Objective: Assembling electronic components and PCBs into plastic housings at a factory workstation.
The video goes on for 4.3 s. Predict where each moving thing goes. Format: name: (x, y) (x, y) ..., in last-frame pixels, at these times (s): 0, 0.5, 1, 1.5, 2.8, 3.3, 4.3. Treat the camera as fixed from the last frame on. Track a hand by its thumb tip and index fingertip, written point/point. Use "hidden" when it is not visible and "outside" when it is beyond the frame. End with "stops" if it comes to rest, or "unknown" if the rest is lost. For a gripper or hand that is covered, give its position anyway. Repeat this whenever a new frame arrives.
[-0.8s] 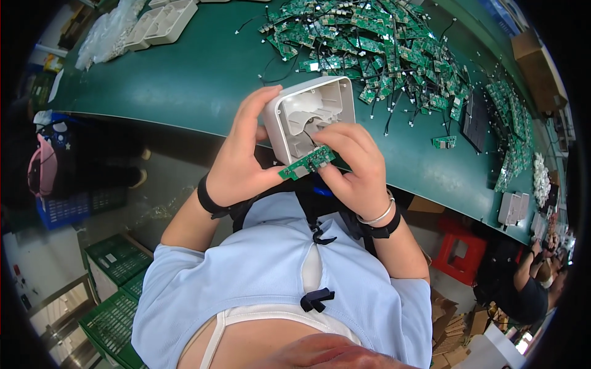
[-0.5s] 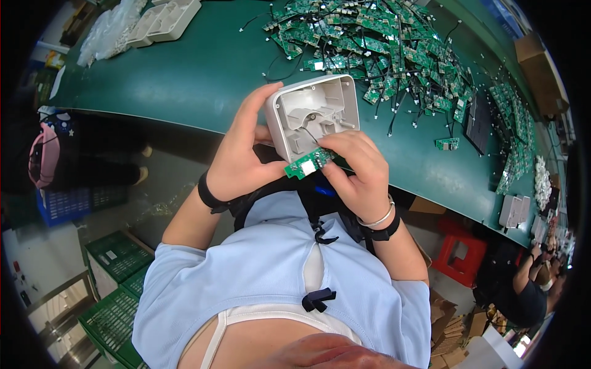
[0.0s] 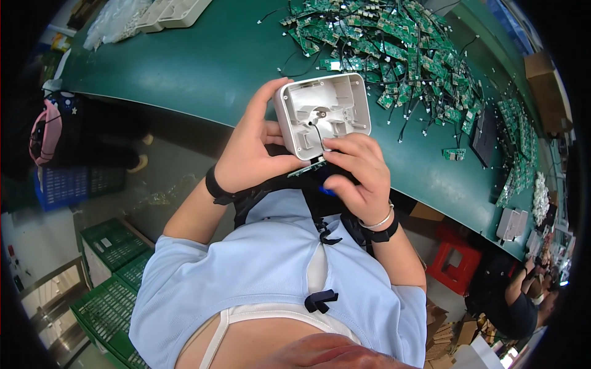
white plastic housing: (323, 113) (315, 111) (426, 159) (492, 232) (508, 226) stops
white plastic housing: (185, 11) (185, 11) (185, 11) (187, 3) (256, 102) (272, 105) (361, 157)
white plastic housing: (155, 16) (155, 16) (155, 16) (167, 0) (216, 57) (234, 59) (238, 64)
green circuit board with black wire: (453, 154) (453, 154) (453, 154) (453, 154) (453, 154) (442, 170) (440, 162)
left hand: (305, 161)/(284, 79) (294, 159)/(287, 81) (174, 22)/(157, 5) (178, 17)/(163, 9) (213, 133)/(208, 100) (232, 140)/(229, 106) (319, 183)/(336, 146)
right hand: (325, 172)/(330, 153) (322, 157)/(320, 145) (412, 206)/(416, 199) (480, 248)/(482, 245) (502, 226)/(507, 222) (443, 176)/(445, 166) (466, 184)/(467, 180)

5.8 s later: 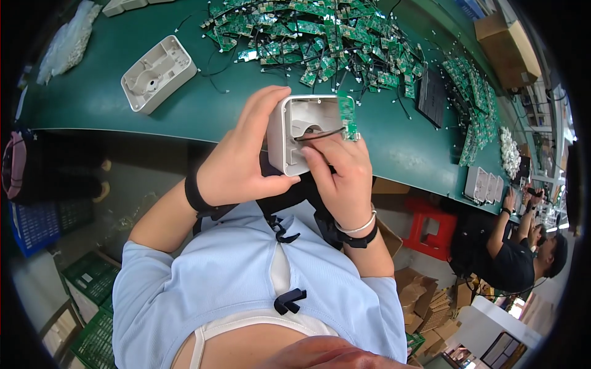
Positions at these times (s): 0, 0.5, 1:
green circuit board with black wire: (348, 117) (347, 108) (297, 177)
left hand: (292, 177)/(290, 91) (285, 174)/(285, 87) (277, 172)/(271, 90)
right hand: (313, 152)/(314, 144) (354, 133)/(352, 121) (302, 190)/(300, 177)

